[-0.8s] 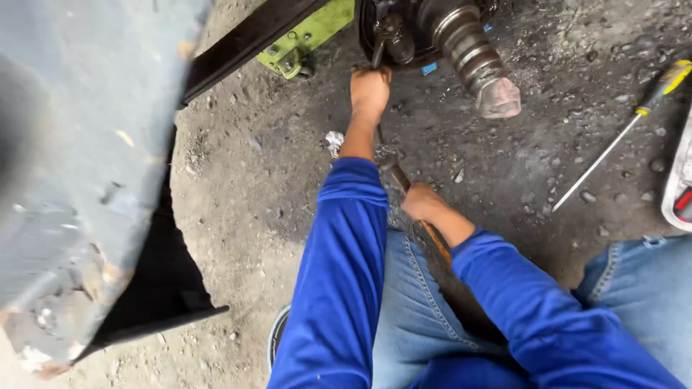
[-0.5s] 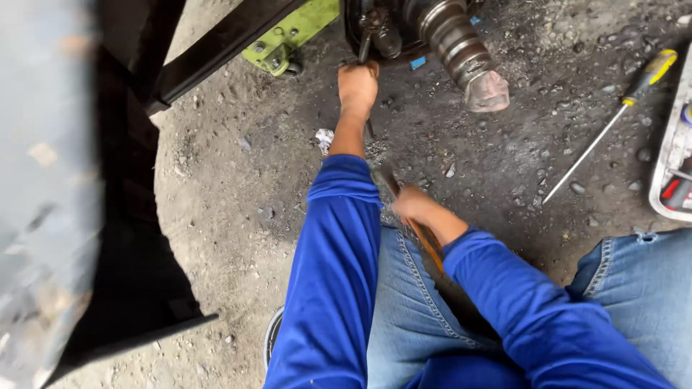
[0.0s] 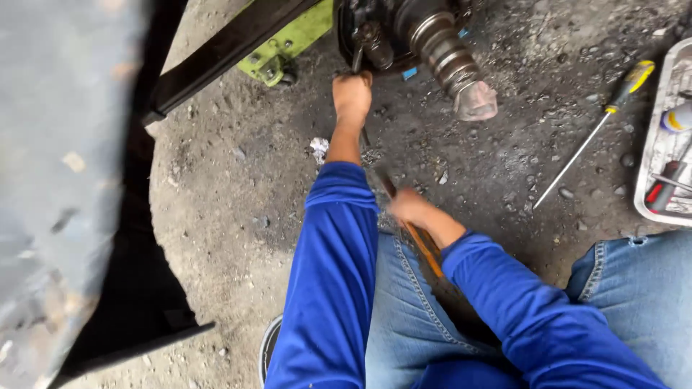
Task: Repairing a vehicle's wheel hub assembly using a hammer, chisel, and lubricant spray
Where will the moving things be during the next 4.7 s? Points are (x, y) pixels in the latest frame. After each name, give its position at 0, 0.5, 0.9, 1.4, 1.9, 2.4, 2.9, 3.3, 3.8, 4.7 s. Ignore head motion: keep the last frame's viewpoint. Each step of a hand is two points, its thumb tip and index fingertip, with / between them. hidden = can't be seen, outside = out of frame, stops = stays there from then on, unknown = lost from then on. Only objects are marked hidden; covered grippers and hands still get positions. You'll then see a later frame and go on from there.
wooden-handled hammer: (402, 212) (403, 211) (410, 212) (405, 215) (412, 231) (413, 224) (398, 223) (413, 209) (417, 212) (486, 145)
long steel chisel: (360, 95) (359, 86) (362, 87) (360, 88) (363, 90) (368, 88) (355, 92) (374, 98) (356, 88) (357, 138)
left hand: (363, 73)/(364, 82) (367, 70)/(359, 79) (368, 73)/(369, 81) (369, 69)/(370, 77) (367, 74)/(371, 82) (372, 71)/(371, 77) (364, 71)/(365, 77) (371, 67)/(371, 76) (366, 75)/(369, 81) (379, 117)/(370, 132)
right hand: (397, 207)/(396, 211) (397, 213)/(398, 211) (402, 214)/(402, 215) (392, 214)/(397, 211) (399, 225)/(402, 228) (394, 221)/(401, 220) (387, 217)/(392, 216) (393, 196)/(396, 196) (405, 209)/(412, 206) (490, 124)/(489, 126)

